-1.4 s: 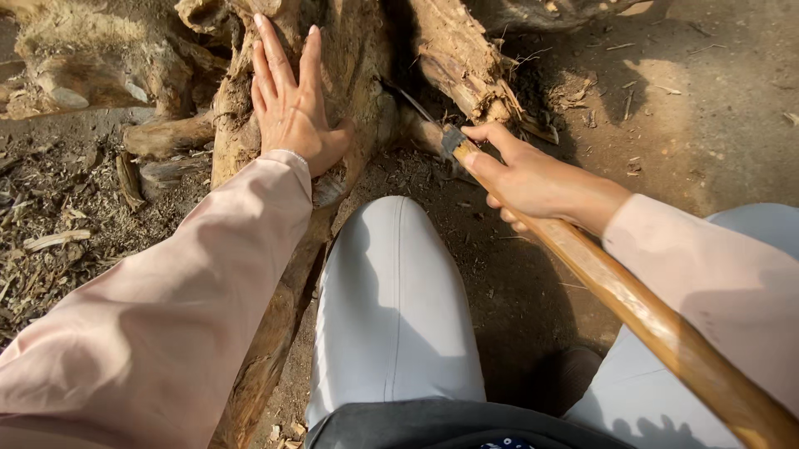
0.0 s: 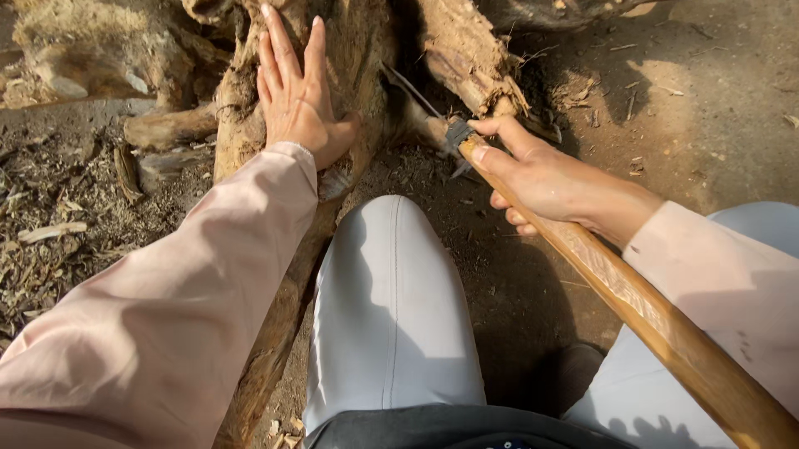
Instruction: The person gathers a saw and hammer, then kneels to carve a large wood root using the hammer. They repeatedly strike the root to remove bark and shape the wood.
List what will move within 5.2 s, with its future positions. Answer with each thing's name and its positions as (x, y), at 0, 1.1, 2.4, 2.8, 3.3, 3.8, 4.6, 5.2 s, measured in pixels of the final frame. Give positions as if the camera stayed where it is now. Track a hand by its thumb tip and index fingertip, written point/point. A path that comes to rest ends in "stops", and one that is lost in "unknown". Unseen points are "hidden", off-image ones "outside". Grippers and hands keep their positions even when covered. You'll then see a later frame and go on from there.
long wooden-handled blade tool: (597, 266) (521, 276) (575, 254) (522, 274) (622, 228) (650, 171) (596, 233) (527, 281)
left hand: (351, 122)/(310, 12) (351, 121)/(309, 3) (359, 104)/outside (358, 107)/outside (362, 105)/outside (366, 98)/outside (365, 98)/outside (355, 109)/(269, 1)
right hand: (468, 150)/(466, 139) (466, 140)/(458, 159) (466, 119)/(459, 147) (451, 143)/(444, 148) (489, 127)/(485, 133) (508, 104)/(492, 114) (475, 110)/(469, 119) (464, 151)/(451, 158)

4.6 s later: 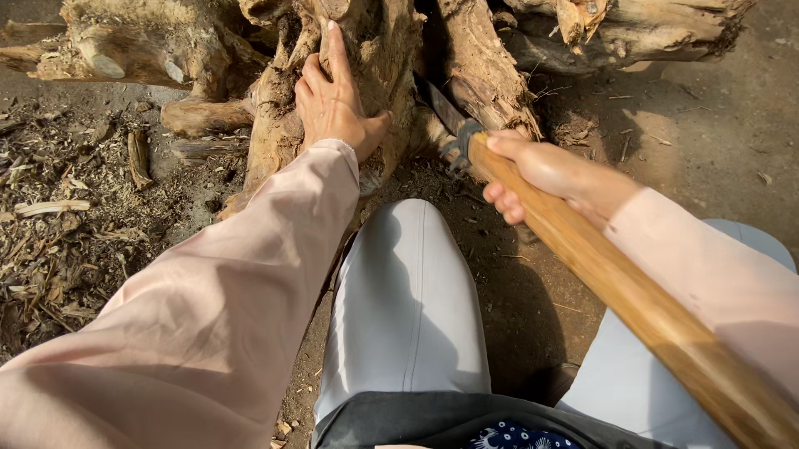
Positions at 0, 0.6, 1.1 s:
long wooden-handled blade tool: (592, 259) (525, 300) (539, 293)
right hand: (491, 138)/(483, 147) (476, 175)/(463, 180) (477, 163)/(471, 189)

